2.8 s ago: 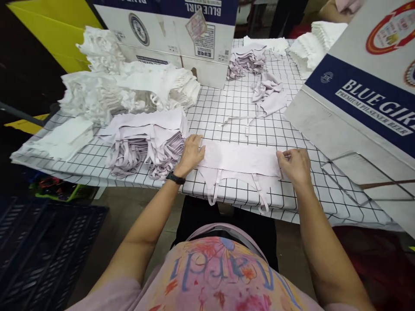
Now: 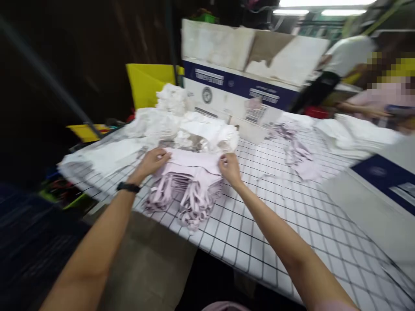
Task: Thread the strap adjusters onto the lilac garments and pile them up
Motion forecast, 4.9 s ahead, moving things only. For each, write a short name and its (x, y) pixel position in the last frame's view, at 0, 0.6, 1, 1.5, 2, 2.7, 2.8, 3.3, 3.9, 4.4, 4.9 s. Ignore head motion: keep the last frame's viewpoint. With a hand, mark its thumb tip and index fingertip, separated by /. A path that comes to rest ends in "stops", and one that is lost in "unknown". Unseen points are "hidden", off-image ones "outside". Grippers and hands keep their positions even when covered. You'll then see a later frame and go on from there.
lilac strappy garment: (193, 164) (184, 160) stops
lilac strappy garment: (307, 169) (312, 169) (312, 167) (309, 170) (386, 279) (284, 228) (287, 229) (266, 219) (289, 241) (354, 262) (374, 289)
left hand: (173, 156)/(170, 160) (229, 187)/(237, 184) (286, 204)/(289, 208) (289, 212)/(291, 213) (335, 250)/(334, 242) (264, 241)/(262, 240) (266, 225)/(265, 227) (245, 201)/(249, 198) (290, 223)/(290, 217) (353, 247)/(327, 236) (316, 234)/(294, 223)
right hand: (221, 162)/(219, 160) (300, 173)/(300, 169) (310, 171)/(306, 170) (314, 173)/(311, 177) outside (338, 262)/(333, 266) (325, 249)/(320, 250) (272, 215)/(273, 213) (293, 222)/(291, 225) (375, 249)/(358, 247) outside

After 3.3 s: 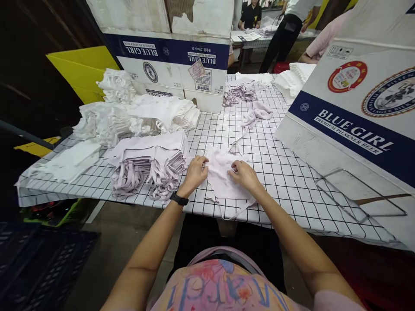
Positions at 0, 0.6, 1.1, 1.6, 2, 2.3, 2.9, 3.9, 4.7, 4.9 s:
lilac strappy garment: (224, 175) (231, 183) (243, 176) (250, 188) (251, 213) (245, 216) (262, 182) (232, 209) (241, 198) (240, 197)
left hand: (205, 166)/(209, 162) (233, 171)/(235, 166) (244, 166)/(237, 167) (212, 165)/(210, 165) (187, 168)/(188, 165) (181, 173)/(170, 175) (214, 137)/(210, 140) (266, 185)/(264, 140) (230, 182)/(234, 177) (216, 186)/(219, 175)
right hand: (230, 171)/(231, 169) (234, 168)/(236, 172) (255, 162)/(256, 167) (306, 156)/(305, 159) (336, 188)/(332, 187) (320, 199)/(321, 198) (328, 202)/(326, 202) (256, 165)/(257, 173) (277, 189)/(273, 179) (279, 190)/(276, 185)

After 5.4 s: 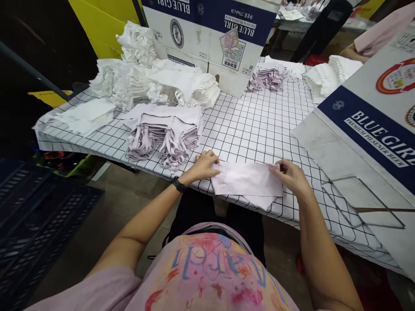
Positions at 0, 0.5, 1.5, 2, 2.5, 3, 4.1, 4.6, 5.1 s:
lilac strappy garment: (247, 181) (285, 171) (308, 159) hidden (290, 193) (247, 158) (245, 157) (249, 160) (251, 157)
left hand: (220, 172)/(218, 166) (225, 154)/(217, 156) (220, 113)/(219, 121) (205, 56)/(250, 31) (218, 137)/(218, 119) (222, 145)/(225, 138) (277, 192)/(283, 178) unknown
right hand: (270, 167)/(275, 169) (339, 171)/(344, 169) outside unknown

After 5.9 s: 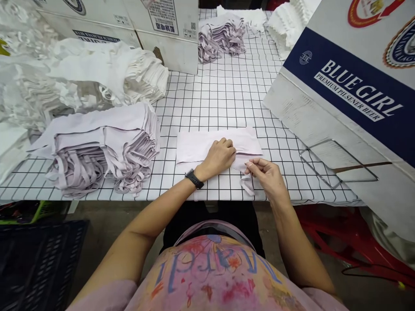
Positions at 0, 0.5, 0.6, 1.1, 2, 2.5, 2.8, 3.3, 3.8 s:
lilac strappy garment: (217, 145) (216, 145) (216, 145) (216, 146) (216, 146) (223, 148) (221, 151) (218, 154) (216, 157)
left hand: (234, 152)/(233, 156) (236, 151)/(235, 155) (236, 151)/(235, 155) (236, 152)/(234, 157) (234, 152)/(233, 159) (216, 156)/(223, 152) (196, 169)/(202, 166) (203, 183)/(204, 170) (203, 182)/(204, 168)
right hand: (245, 161)/(245, 165) (238, 154)/(239, 160) (238, 153)/(239, 159) (238, 154)/(239, 160) (242, 152)/(242, 158) (242, 173)/(242, 170) (209, 213)/(207, 210) (198, 222)/(201, 227) (239, 248)/(232, 237)

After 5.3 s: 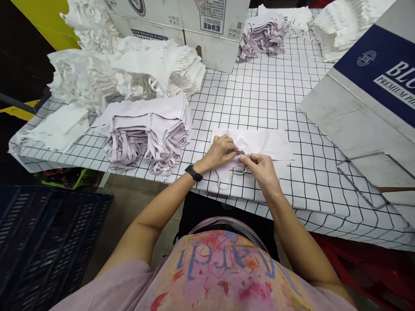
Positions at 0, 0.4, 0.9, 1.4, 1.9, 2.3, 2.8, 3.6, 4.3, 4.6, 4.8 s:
left hand: (238, 151)/(238, 153) (238, 152)/(236, 158) (235, 152)/(232, 161) (233, 154)/(229, 162) (238, 152)/(237, 155) (239, 156)/(235, 160) (235, 154)/(231, 162) (236, 154)/(238, 157) stops
right hand: (240, 156)/(241, 164) (239, 155)/(242, 165) (240, 157)/(246, 165) (239, 156)/(244, 164) (241, 156)/(242, 162) (236, 157)/(242, 166) (238, 159)/(249, 165) (239, 155)/(247, 162) (238, 156)/(242, 163) stops

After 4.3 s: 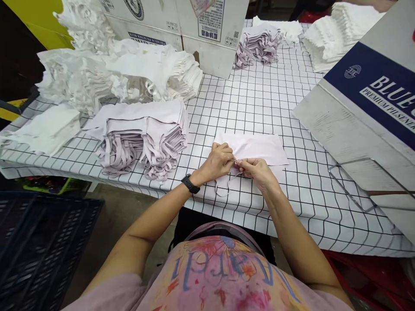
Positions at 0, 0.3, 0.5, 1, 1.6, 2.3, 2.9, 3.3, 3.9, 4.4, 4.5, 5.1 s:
lilac strappy garment: (250, 150) (250, 151) (250, 151) (249, 151) (250, 151) (249, 152) (242, 152) (244, 152) (243, 149) (278, 128) (276, 123) (298, 110)
left hand: (231, 159)/(233, 164) (232, 159)/(233, 164) (231, 160)/(233, 165) (229, 160)/(230, 167) (231, 159)/(233, 165) (230, 158)/(232, 162) (203, 155)/(212, 155) (212, 139)/(216, 131) (208, 134)/(209, 134) (202, 107)/(208, 98) (201, 101)/(209, 90) (198, 71)/(206, 68)
right hand: (236, 162)/(239, 168) (237, 161)/(239, 167) (236, 162)/(239, 168) (235, 163)/(237, 169) (238, 163)/(244, 167) (238, 164)/(237, 169) (272, 153)/(268, 146) (275, 138)/(280, 137) (280, 135)/(283, 137) (351, 119)/(355, 103) (359, 115)/(363, 99) outside

